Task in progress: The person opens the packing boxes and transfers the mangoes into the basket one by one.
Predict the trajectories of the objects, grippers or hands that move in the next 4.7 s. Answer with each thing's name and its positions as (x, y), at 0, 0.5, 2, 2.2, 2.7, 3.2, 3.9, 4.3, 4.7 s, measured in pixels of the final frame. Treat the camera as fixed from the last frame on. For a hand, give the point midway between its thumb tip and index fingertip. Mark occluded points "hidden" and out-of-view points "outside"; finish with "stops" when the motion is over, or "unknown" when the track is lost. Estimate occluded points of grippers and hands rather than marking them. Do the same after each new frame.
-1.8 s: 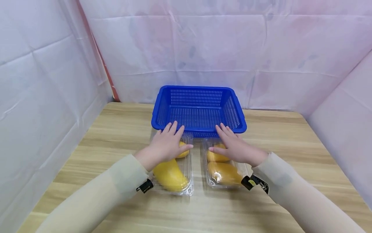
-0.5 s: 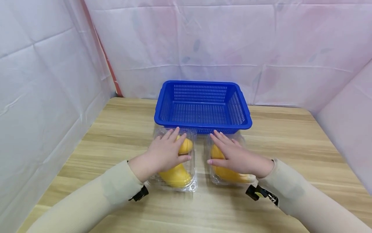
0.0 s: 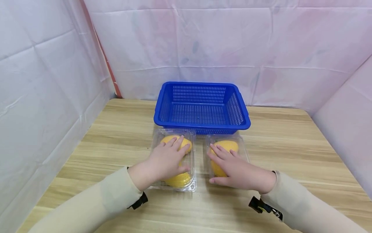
left hand: (196, 158) (200, 177) (199, 191) (200, 188) (203, 189) (202, 189) (201, 190) stops
right hand: (214, 168) (207, 176) (203, 197) (201, 197) (199, 194) stops

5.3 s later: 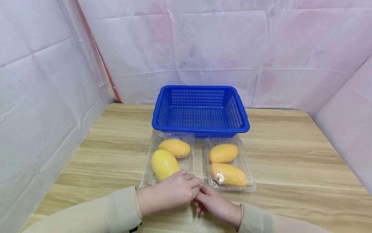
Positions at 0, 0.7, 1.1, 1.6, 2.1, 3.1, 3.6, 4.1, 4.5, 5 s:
left hand: (198, 194) (198, 196) (198, 196) (201, 196) (200, 196) (198, 144) (200, 144) (200, 146) (200, 142) (196, 142)
right hand: (196, 197) (195, 196) (195, 197) (197, 211) (211, 182) (200, 141) stops

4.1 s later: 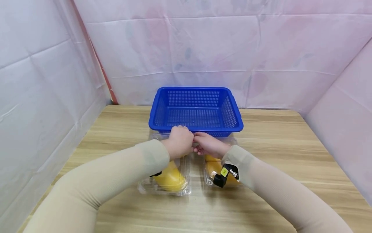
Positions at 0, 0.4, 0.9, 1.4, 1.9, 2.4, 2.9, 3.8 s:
clear plastic clamshell box: (166, 164) (166, 163) (166, 164) (160, 167) (159, 165) (158, 165) (160, 165) (163, 165)
left hand: (197, 146) (197, 142) (193, 142) (194, 144) (191, 142) (192, 141) (193, 140) (194, 135)

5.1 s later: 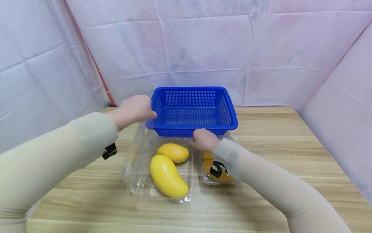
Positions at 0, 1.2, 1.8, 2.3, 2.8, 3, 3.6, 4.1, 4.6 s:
clear plastic clamshell box: (157, 165) (138, 165) (142, 164) (145, 161) (150, 162) stops
left hand: (154, 115) (115, 132) (115, 141) (116, 145) unknown
right hand: (199, 145) (213, 138) (232, 119) stops

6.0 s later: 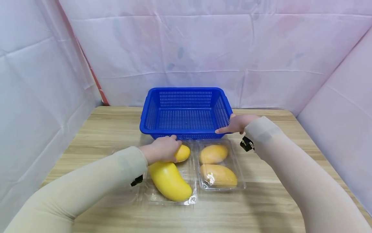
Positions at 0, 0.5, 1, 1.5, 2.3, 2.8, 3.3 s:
small orange-yellow mango: (177, 153) (180, 151) (181, 150) (181, 147) (179, 137) (176, 126) (175, 121)
left hand: (184, 155) (187, 153) (187, 151) (187, 150) (185, 138) (182, 128) (180, 123)

